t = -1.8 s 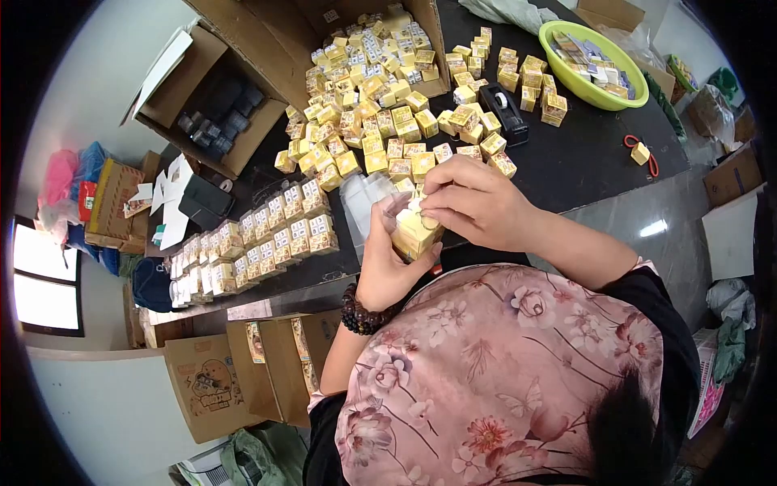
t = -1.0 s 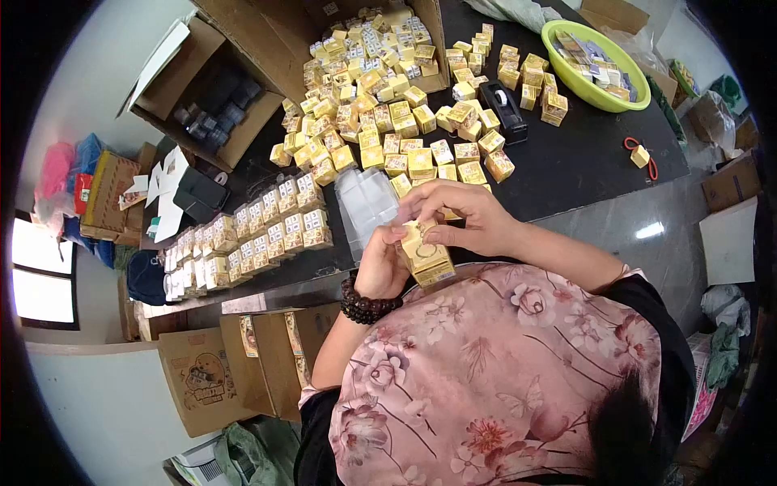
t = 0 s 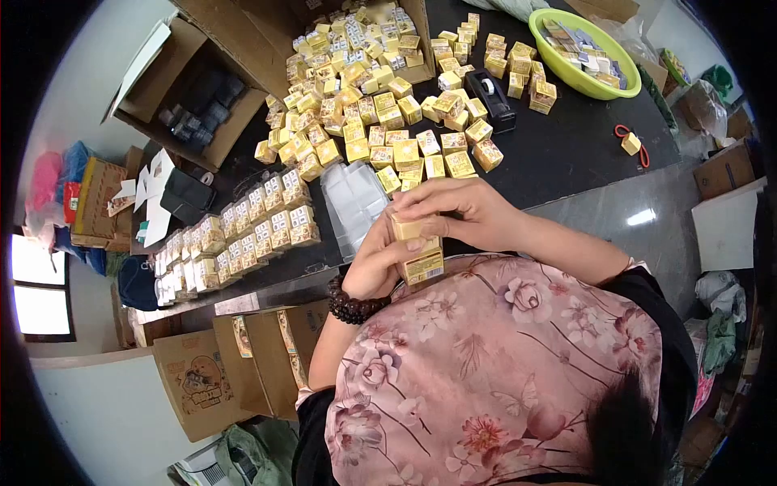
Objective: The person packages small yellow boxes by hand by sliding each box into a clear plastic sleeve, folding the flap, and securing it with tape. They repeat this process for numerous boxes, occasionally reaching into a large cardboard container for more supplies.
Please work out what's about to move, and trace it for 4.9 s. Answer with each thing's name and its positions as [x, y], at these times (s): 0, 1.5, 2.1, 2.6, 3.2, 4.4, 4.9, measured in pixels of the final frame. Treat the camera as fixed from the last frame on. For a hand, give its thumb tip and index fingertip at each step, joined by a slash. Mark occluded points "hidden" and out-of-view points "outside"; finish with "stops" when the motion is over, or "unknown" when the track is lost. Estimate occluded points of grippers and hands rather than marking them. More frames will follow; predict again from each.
clear plastic pack with yellow box and cube: [419, 248] [400, 199] [405, 207] [396, 203] [377, 181] [216, 223] hidden
left hand: [417, 241]/[420, 199] [404, 201]/[383, 161] [359, 180]/[395, 166] [357, 173]/[404, 167] [315, 176]/[362, 150] [228, 204]/[208, 199] [339, 199]/[319, 202]
right hand: [420, 226]/[405, 218] [433, 202]/[437, 207] [441, 172]/[456, 166] [508, 99]/[507, 100] [443, 187]/[448, 191] [484, 162]/[493, 145] [475, 164]/[480, 149]

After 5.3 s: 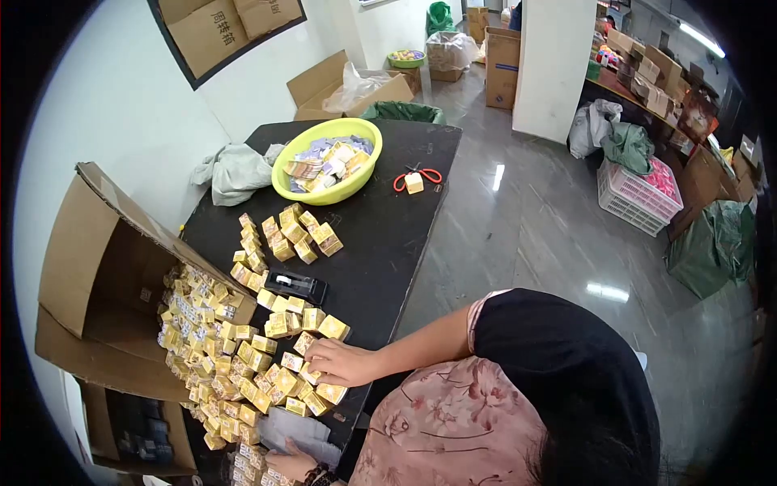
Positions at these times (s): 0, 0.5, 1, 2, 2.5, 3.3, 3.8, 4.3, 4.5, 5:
clear plastic sleeve: hidden [315, 431] [314, 438] [364, 412] [350, 412] [277, 422] [285, 410] [289, 402] [304, 391] [329, 425]
small yellow printed box: [324, 234] [324, 234] [324, 234] [324, 234] [322, 239] [306, 422] [288, 397] [293, 396] [299, 380] [320, 418]
left hand: [286, 435]/[277, 453] [307, 433]/[261, 430] [330, 432]/[321, 433] [362, 436]/[366, 424] [354, 445]/[347, 426] [331, 429]/[262, 423] [308, 435]/[283, 420] [319, 425]/[299, 409] [353, 451]/[346, 430] [329, 427]/[298, 411]
right hand: [321, 382]/[314, 372] [302, 419]/[313, 423] [329, 428]/[331, 421] [316, 284]/[312, 274] [322, 251]/[314, 227] [308, 420]/[286, 413] [307, 401]/[273, 387] [297, 393]/[284, 362] [310, 383]/[292, 355] [319, 417]/[309, 412]

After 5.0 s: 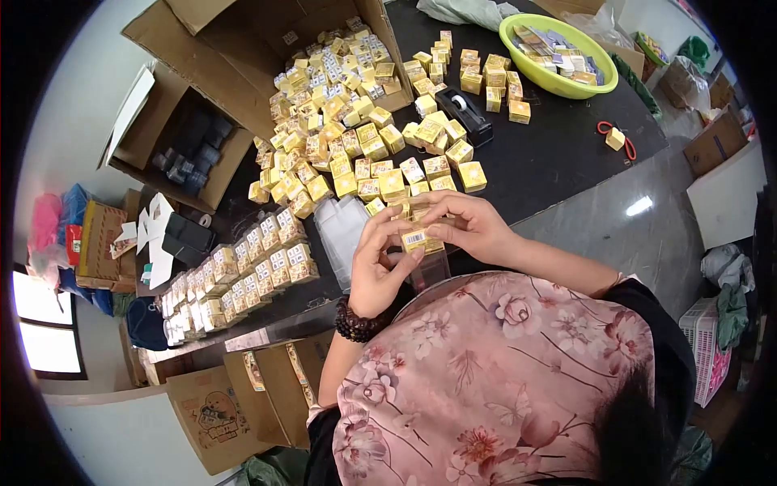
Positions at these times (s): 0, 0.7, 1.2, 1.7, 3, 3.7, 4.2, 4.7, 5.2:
clear plastic sleeve: [425, 253] [408, 251] [387, 273] [379, 256] [395, 250] [415, 256] [416, 253] stops
small yellow printed box: [421, 239] [407, 238] [369, 270] [374, 273] [388, 263] [423, 274] [420, 273] [419, 272] [418, 266]
pale yellow keychain cube: [413, 134] [413, 134] [410, 134] [416, 161] [400, 237] [407, 242] [413, 239] [413, 243] [410, 236]
left hand: [418, 254]/[406, 216] [402, 251]/[384, 211] [369, 277]/[360, 247] [380, 283]/[371, 239] [415, 265]/[380, 221] [416, 259]/[390, 222] [418, 258]/[379, 219] [410, 248]/[400, 221] [408, 243]/[394, 219]
right hand: [427, 238]/[421, 225] [412, 226]/[406, 226] [418, 139]/[418, 130] [426, 145]/[399, 149] [418, 221]/[421, 212] [419, 234]/[406, 218] [419, 231]/[408, 221] [429, 242]/[407, 227] [482, 119]/[482, 120]

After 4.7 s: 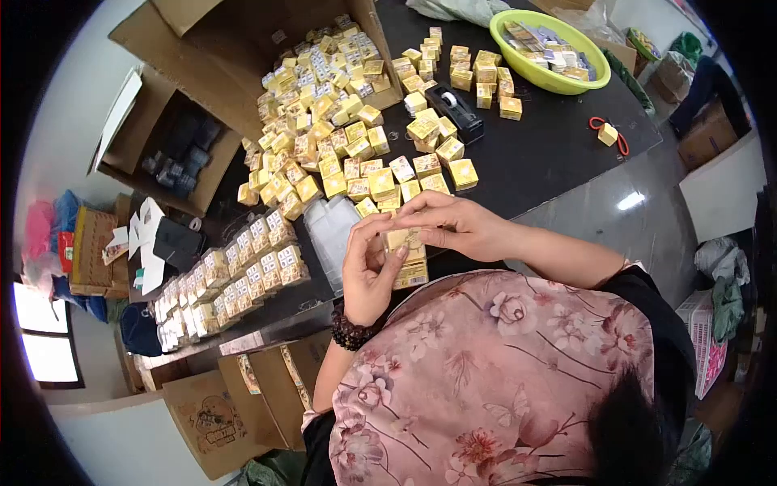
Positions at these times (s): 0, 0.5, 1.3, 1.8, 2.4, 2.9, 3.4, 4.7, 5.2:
clear plastic sleeve: [407, 256] [404, 251] [401, 210] [420, 241] [388, 220] [365, 216] [371, 236] hidden hidden
small yellow printed box: [410, 275] [409, 269] [421, 262] [429, 257] [402, 230] [387, 221] [384, 243] hidden hidden
pale yellow keychain cube: [404, 244] [404, 232] [403, 205] [416, 231] [380, 206] [349, 213] [342, 238] hidden hidden
clear plastic sleeve: hidden hidden hidden hidden hidden hidden hidden [341, 246] [387, 269]
left hand: [401, 249]/[391, 222] [399, 244]/[385, 220] [406, 232]/[402, 214] [420, 243]/[402, 214] [371, 222]/[360, 194] [361, 230]/[327, 198] [348, 239]/[347, 213] [337, 240]/[307, 240] [377, 257]/[345, 232]
right hand: [420, 244]/[397, 228] [472, 116]/[472, 117] [430, 208]/[426, 213] [424, 239]/[445, 233] [475, 124]/[473, 124] [416, 221]/[416, 224] [390, 251]/[420, 242] [426, 229]/[433, 229] [403, 245]/[401, 253]

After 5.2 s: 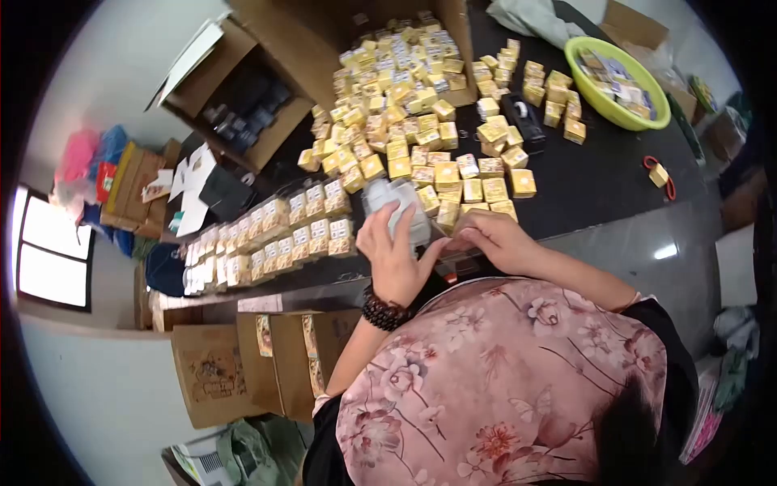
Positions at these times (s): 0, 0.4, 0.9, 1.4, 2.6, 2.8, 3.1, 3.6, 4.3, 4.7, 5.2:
clear plastic sleeve: [444, 252] [470, 257] [467, 263] [455, 219] [479, 205] [464, 237] [466, 238] [468, 243] [427, 255] [414, 267] [448, 224]
small yellow printed box: [574, 131] [574, 131] [573, 127] [529, 193] [480, 188] [458, 224] [462, 221] [469, 229] [410, 246] [406, 280] [442, 228]
pale yellow keychain cube: [488, 108] [488, 108] [488, 108] [488, 108] [488, 108] [488, 108] [488, 108] [488, 108] [485, 105] [486, 114] [484, 199]
left hand: [437, 239]/[415, 208] [463, 265]/[458, 265] [449, 281]/[452, 279] [463, 235]/[465, 203] [449, 284]/[462, 259] [456, 243]/[449, 211] [461, 233]/[450, 205] [462, 237]/[448, 202] [403, 249]/[401, 229] [408, 290]/[419, 252] [460, 239]/[443, 193]
right hand: [464, 233]/[459, 241] [483, 264]/[458, 261] [561, 134]/[569, 123] [530, 192]/[536, 163] [495, 203]/[501, 168] [475, 230]/[464, 206] [483, 221]/[481, 205] [479, 218]/[472, 213] [494, 114]/[480, 103] [489, 111]/[484, 108] [499, 215]/[480, 169]

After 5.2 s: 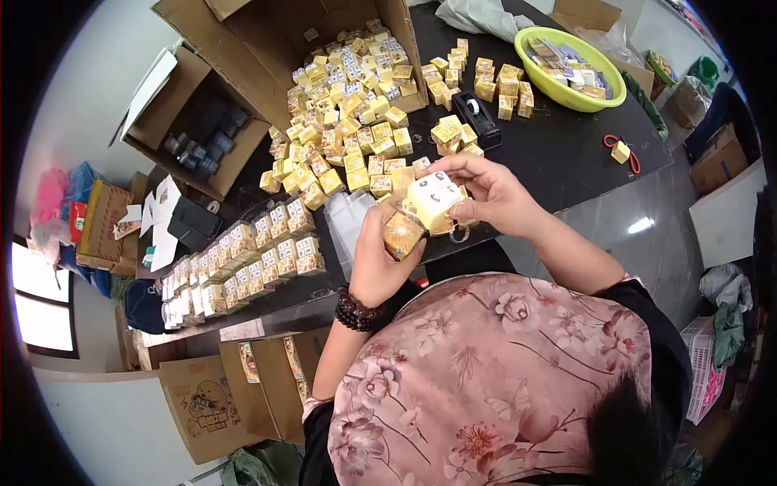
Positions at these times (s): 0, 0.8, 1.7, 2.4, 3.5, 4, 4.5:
clear plastic sleeve: [407, 228] [427, 232] [443, 236] [437, 241] [423, 196] [428, 227] [391, 200]
small yellow printed box: [402, 233] [419, 248] [449, 255] [442, 259] hidden [437, 244] [405, 209]
pale yellow keychain cube: [436, 199] [434, 221] [441, 222] [436, 226] [425, 189] [424, 216] [377, 187]
left hand: [421, 242]/[397, 199] [437, 247]/[396, 196] [445, 241]/[417, 207] [439, 237]/[424, 203] [427, 219]/[423, 201] [433, 232]/[419, 199] [374, 199]/[370, 176]
right hand: [453, 213]/[429, 171] [437, 214]/[440, 204] [443, 212]/[439, 200] [444, 222]/[426, 213] [450, 193]/[448, 202] [436, 219]/[449, 222] [490, 122]/[490, 121]

